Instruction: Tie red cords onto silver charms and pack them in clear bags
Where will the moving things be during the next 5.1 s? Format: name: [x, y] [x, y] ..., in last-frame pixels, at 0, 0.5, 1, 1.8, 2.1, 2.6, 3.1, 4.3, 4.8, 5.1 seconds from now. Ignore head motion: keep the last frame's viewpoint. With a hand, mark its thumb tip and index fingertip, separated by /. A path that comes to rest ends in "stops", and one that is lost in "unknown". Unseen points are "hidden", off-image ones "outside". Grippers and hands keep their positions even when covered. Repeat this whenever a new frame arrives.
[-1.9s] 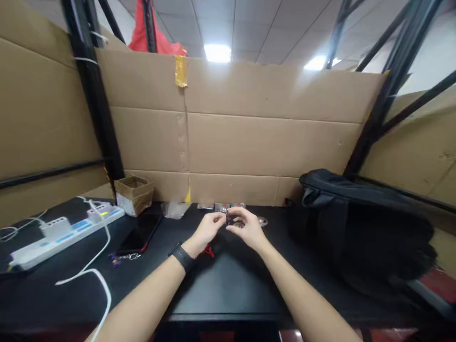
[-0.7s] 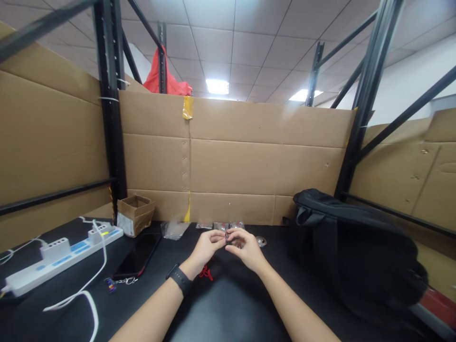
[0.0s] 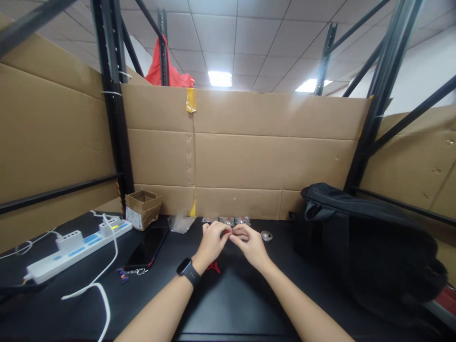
round silver charm: [232, 232] [233, 234] [232, 236] [233, 245] [231, 245] [231, 232] [228, 226] [231, 232] [233, 238] [234, 237]
round silver charm: hidden [241, 244] [241, 244] [242, 244] [242, 244] [244, 241] [243, 233] [233, 233] [235, 240] [236, 238]
short red cord: hidden hidden hidden [245, 240] [246, 241] [246, 237] [247, 232] [237, 230] [239, 240] [240, 240]
left hand: [230, 233]/[233, 233] [235, 232]/[233, 234] [233, 229]/[231, 225] [232, 241]/[234, 244] [232, 239]/[232, 241] [229, 228]/[230, 228] [227, 225]/[227, 226] [234, 233]/[236, 231] [235, 236]/[235, 236] [236, 236]/[237, 236]
right hand: [231, 237]/[233, 231] [234, 236]/[232, 232] [238, 234]/[235, 236] [247, 241]/[245, 237] [246, 242]/[244, 242] [247, 237]/[246, 239] [247, 231]/[246, 232] [239, 231]/[237, 231] [236, 238]/[231, 232] [235, 246]/[234, 231]

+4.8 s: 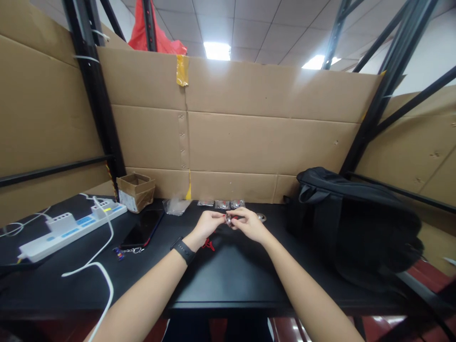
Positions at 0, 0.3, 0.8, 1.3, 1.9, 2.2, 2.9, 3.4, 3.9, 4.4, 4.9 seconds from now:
round silver charm: [228, 219] [229, 219] [235, 216] [236, 214] [248, 209] [248, 214] [248, 230] [243, 229] [240, 228] [238, 226] [236, 225]
round silver charm: [230, 221] [231, 219] [236, 216] [237, 214] [249, 210] [248, 215] [249, 231] [243, 230] [240, 228] [239, 227] [237, 226]
small clear plastic bag: hidden hidden hidden [182, 200] [232, 230] [242, 231] [233, 223] [231, 222] [231, 222] [238, 229] [242, 227]
short red cord: [234, 221] [235, 221] [240, 218] [242, 218] [254, 212] [253, 216] [251, 227] [245, 226] hidden hidden hidden
left hand: [231, 218]/[230, 218] [231, 218]/[233, 217] [192, 213]/[191, 209] [178, 200]/[182, 193] [227, 228]/[234, 232] [245, 242]/[250, 237] [241, 242]/[243, 233] [238, 242]/[243, 238] [238, 243]/[245, 239] [228, 233]/[241, 225] [237, 234]/[238, 228]
right hand: [231, 220]/[227, 214] [229, 227]/[229, 213] [236, 222]/[235, 211] [237, 221]/[237, 210] [249, 216]/[250, 202] [250, 222]/[247, 209] [252, 237]/[248, 231] [242, 233]/[245, 228] [239, 230]/[244, 224] [240, 229]/[241, 221] [255, 228]/[243, 216]

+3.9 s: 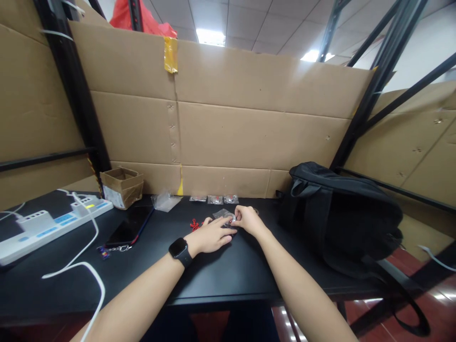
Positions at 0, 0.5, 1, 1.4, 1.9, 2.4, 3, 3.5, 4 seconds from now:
round silver charm: [232, 222] [230, 221] [229, 220] [227, 218] [226, 221] [227, 220] [247, 198] stops
round silver charm: [233, 222] [231, 221] [229, 220] [228, 219] [227, 221] [228, 220] [248, 198] stops
small clear plastic bag: [224, 217] [231, 224] [234, 222] [227, 218] [227, 218] [227, 220] [246, 198] stops
short red cord: hidden hidden hidden hidden hidden hidden hidden [202, 225] [211, 211]
left hand: [230, 238]/[237, 233] [220, 228]/[233, 220] [229, 229]/[230, 223] [223, 218]/[223, 222] [218, 219]/[222, 211] [220, 223]/[222, 222] [195, 202]/[196, 201] [205, 223]/[207, 222] [211, 212]/[211, 210]
right hand: [232, 224]/[236, 219] [232, 223]/[234, 216] [247, 222]/[235, 211] [234, 220]/[234, 219] [234, 220]/[232, 208] [231, 223]/[227, 220] [248, 202]/[247, 198] [251, 199]/[253, 195] [252, 215]/[251, 209]

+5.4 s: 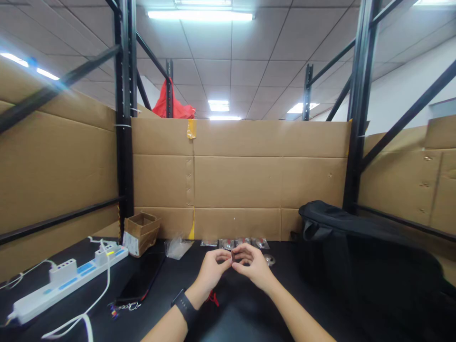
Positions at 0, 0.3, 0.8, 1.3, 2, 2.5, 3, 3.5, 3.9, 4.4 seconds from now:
round silver charm: [234, 256] [233, 258] [235, 258] [235, 261] [236, 264] [236, 270] [235, 276] [233, 283] stops
short red cord: [231, 256] [230, 258] [233, 256] [233, 259] [235, 262] [235, 269] [245, 269] [233, 276] stops
left hand: [236, 260]/[234, 258] [235, 259]/[234, 261] [233, 258]/[233, 258] [233, 258]/[234, 259] [234, 266]/[236, 253] [238, 274]/[238, 270] [245, 271]/[245, 271] [236, 276]/[236, 278] [219, 266]/[224, 263] [215, 280]/[214, 280]
right hand: [232, 265]/[235, 253] [232, 265]/[235, 255] [236, 255]/[231, 259] [234, 260]/[234, 258] [235, 262]/[239, 268] [239, 265]/[241, 270] [264, 251]/[264, 249] [270, 268]/[264, 253] [268, 263]/[265, 256] [268, 263]/[264, 251]

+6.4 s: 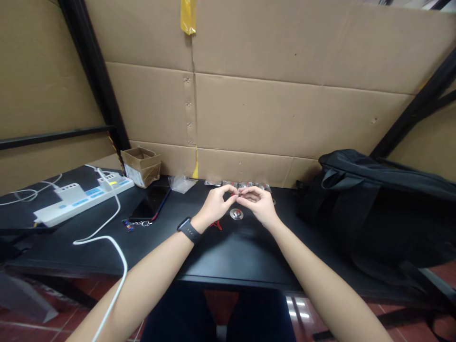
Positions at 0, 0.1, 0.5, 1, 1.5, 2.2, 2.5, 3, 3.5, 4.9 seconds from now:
round silver charm: [237, 215] [237, 215] [237, 215] [237, 215] [237, 215] [237, 215] [237, 215] [240, 208] [242, 197] [242, 192]
round silver charm: [239, 194] [239, 194] [238, 194] [235, 194] [237, 196] [228, 204] [228, 204] [229, 206] [234, 197] [244, 191]
short red cord: [238, 213] [238, 213] [238, 213] [238, 213] [238, 213] [238, 213] [240, 212] [244, 204] [246, 196] [241, 193]
short red cord: [237, 194] [237, 194] [237, 194] [234, 195] [235, 199] [227, 201] [227, 200] [228, 202] [231, 197] hidden
left hand: [237, 196]/[238, 196] [237, 197]/[238, 196] [238, 197]/[236, 193] [238, 195]/[233, 190] [234, 195]/[236, 192] [228, 201]/[230, 202] [228, 200]/[228, 202] [228, 202]/[229, 204] [233, 198]/[234, 199] [195, 194]/[196, 192]
right hand: [239, 201]/[243, 196] [239, 202]/[243, 196] [237, 204]/[241, 196] [239, 202]/[238, 198] [239, 199]/[238, 202] [239, 208]/[238, 205] [241, 213]/[239, 214] [243, 207]/[241, 208] [244, 196]/[245, 198] [247, 193]/[246, 185]

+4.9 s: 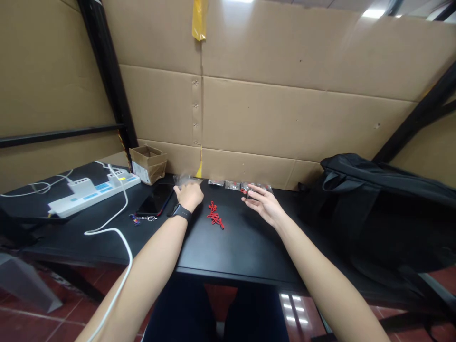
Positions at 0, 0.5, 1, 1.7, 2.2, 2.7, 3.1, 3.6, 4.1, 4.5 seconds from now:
round silver charm: [244, 192] [243, 192] [245, 191] [245, 191] [245, 191] [248, 190] [257, 188] [257, 206] [248, 211] [245, 212]
round silver charm: [246, 191] [244, 191] [246, 190] [246, 190] [246, 190] [248, 189] [257, 187] [255, 207] [247, 211] [244, 213]
small clear plastic bag: [183, 180] [187, 181] [191, 174] [188, 179] [180, 166] [188, 161] [233, 204] [238, 203] [235, 203] [234, 203]
short red cord: [244, 193] [242, 194] [244, 193] [244, 193] [244, 193] [247, 192] [254, 191] [259, 203] [251, 208] [245, 207]
left hand: [198, 192]/[199, 190] [201, 195]/[204, 193] [186, 177]/[193, 174] [185, 183]/[191, 180] [196, 183]/[180, 162] [195, 168]/[193, 156] [227, 202]/[236, 205] [247, 223]/[249, 218] [242, 228]/[249, 221] [241, 232]/[249, 221]
right hand: [249, 193]/[248, 186] [248, 195]/[246, 188] [250, 194]/[249, 187] [249, 195]/[248, 188] [249, 196]/[249, 188] [252, 194]/[252, 185] [257, 193]/[259, 182] [256, 214]/[255, 205] [248, 219]/[251, 214] [249, 216]/[247, 213]

